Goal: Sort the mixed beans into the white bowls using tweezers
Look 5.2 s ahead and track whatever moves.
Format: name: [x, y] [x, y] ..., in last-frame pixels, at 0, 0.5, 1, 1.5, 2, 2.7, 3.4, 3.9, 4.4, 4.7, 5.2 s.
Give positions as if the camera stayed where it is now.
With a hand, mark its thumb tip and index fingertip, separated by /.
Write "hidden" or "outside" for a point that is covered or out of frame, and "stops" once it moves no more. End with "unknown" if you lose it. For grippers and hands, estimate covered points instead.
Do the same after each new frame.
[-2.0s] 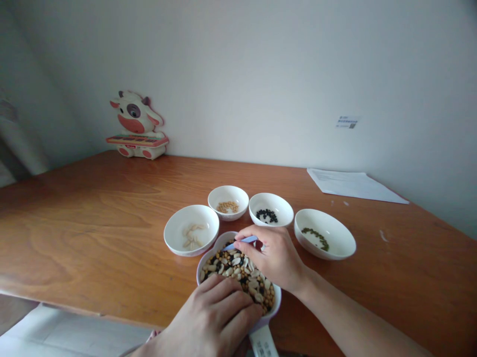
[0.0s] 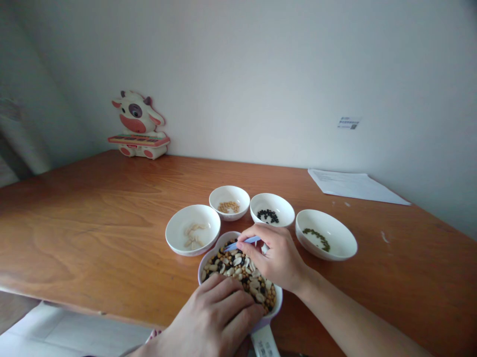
light purple tweezers: [244, 243] [244, 242] [245, 243] [244, 243] [246, 239] [260, 207] [255, 229] [246, 242] [243, 242] stops
right hand: [240, 242]/[240, 245] [241, 240]/[240, 243] [241, 241]/[239, 245] [241, 243]/[240, 246] [244, 237]/[242, 241] [258, 206]/[257, 206] [254, 227]/[253, 231] [244, 240]/[246, 246] [239, 242]/[240, 246] [240, 241]/[240, 246] [241, 237]/[240, 241]

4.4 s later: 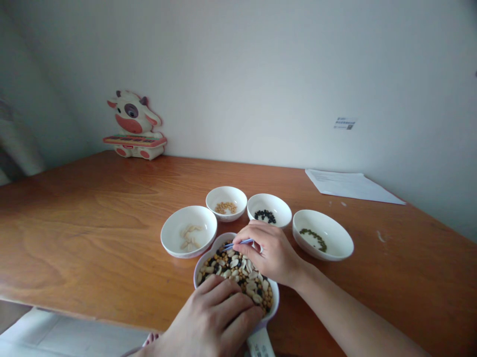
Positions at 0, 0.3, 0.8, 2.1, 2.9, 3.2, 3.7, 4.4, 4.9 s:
light purple tweezers: [239, 243] [239, 243] [240, 240] [256, 212] [240, 242] [240, 242] [239, 241] [257, 213] [256, 211]
right hand: [235, 244]/[236, 248] [236, 242]/[236, 248] [237, 238]/[236, 243] [257, 212]/[256, 213] [238, 240]/[237, 247] [239, 241]/[238, 247] [238, 239]/[237, 247] [256, 212]/[254, 212] [255, 211]/[252, 211]

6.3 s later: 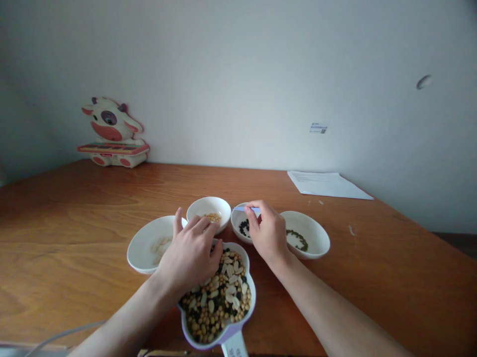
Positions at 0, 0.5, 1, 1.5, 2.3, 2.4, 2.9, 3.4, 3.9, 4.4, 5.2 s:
light purple tweezers: [248, 209] [241, 219] [223, 244] [222, 249] [219, 250] [220, 250] [232, 227] [238, 218] [235, 223] [222, 244] [219, 248]
left hand: [218, 238]/[220, 234] [248, 334]/[258, 313] [233, 355]/[250, 344] [235, 343]/[240, 339] [232, 344]/[240, 338] [232, 342]/[239, 338] [236, 345]/[238, 342] [237, 342]/[238, 340] [236, 343]/[237, 341] [234, 343]/[236, 342] [236, 342]/[239, 339]
right hand: [248, 207]/[246, 209] [242, 219]/[240, 220] [224, 243]/[223, 248] [223, 245]/[224, 253] [219, 248]/[219, 255] [220, 247]/[220, 255] [237, 224]/[235, 228] [239, 215]/[238, 218] [236, 221]/[234, 224] [224, 241]/[221, 248] [218, 245]/[218, 251]

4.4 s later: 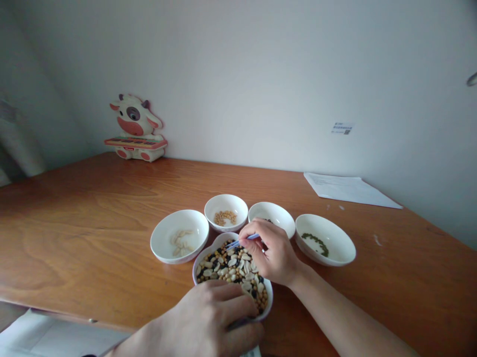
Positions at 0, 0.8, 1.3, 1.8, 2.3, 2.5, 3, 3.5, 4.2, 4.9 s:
light purple tweezers: [243, 241] [239, 244] [240, 244] [240, 244] [244, 237] [251, 229] [257, 221] [255, 219] [250, 235] [228, 262]
right hand: [245, 238]/[242, 245] [238, 241]/[238, 248] [238, 241]/[238, 247] [238, 240]/[238, 246] [247, 233]/[245, 240] [253, 228]/[249, 232] [259, 218]/[256, 221] [255, 217]/[253, 219] [252, 232]/[250, 238] [226, 260]/[224, 264]

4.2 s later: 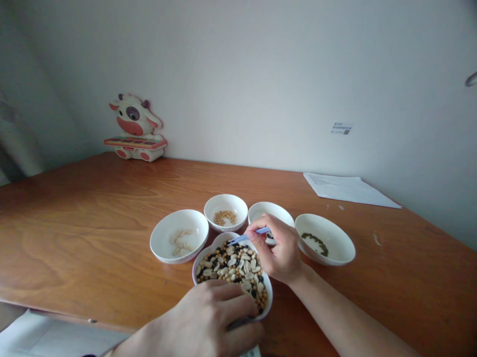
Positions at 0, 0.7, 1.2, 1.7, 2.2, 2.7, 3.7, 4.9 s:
light purple tweezers: [250, 235] [228, 261] [245, 248] [237, 253] [237, 254] [236, 254] [275, 208] [248, 255]
left hand: [260, 340]/[257, 338] [260, 341]/[264, 337] [258, 341]/[260, 337] [259, 341]/[262, 338] [258, 341]/[258, 338] [256, 341]/[256, 339] [261, 347]/[250, 349] outside
right hand: [252, 232]/[250, 238] [226, 260]/[224, 264] [248, 244]/[241, 249] [239, 248]/[233, 254] [235, 250]/[232, 257] [236, 249]/[233, 256] [275, 204]/[273, 205] [248, 251]/[244, 257]

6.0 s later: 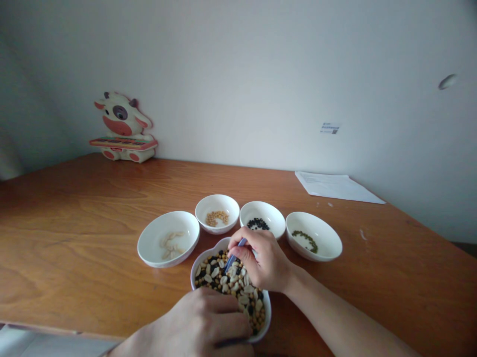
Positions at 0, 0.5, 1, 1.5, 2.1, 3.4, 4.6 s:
light purple tweezers: [236, 254] [236, 254] [242, 243] [278, 205] [272, 205] stops
right hand: [235, 248]/[231, 253] [236, 248]/[232, 254] [242, 237]/[240, 241] [277, 200]/[274, 202] [272, 201]/[268, 202] [276, 196]/[272, 201] [272, 200]/[267, 200]

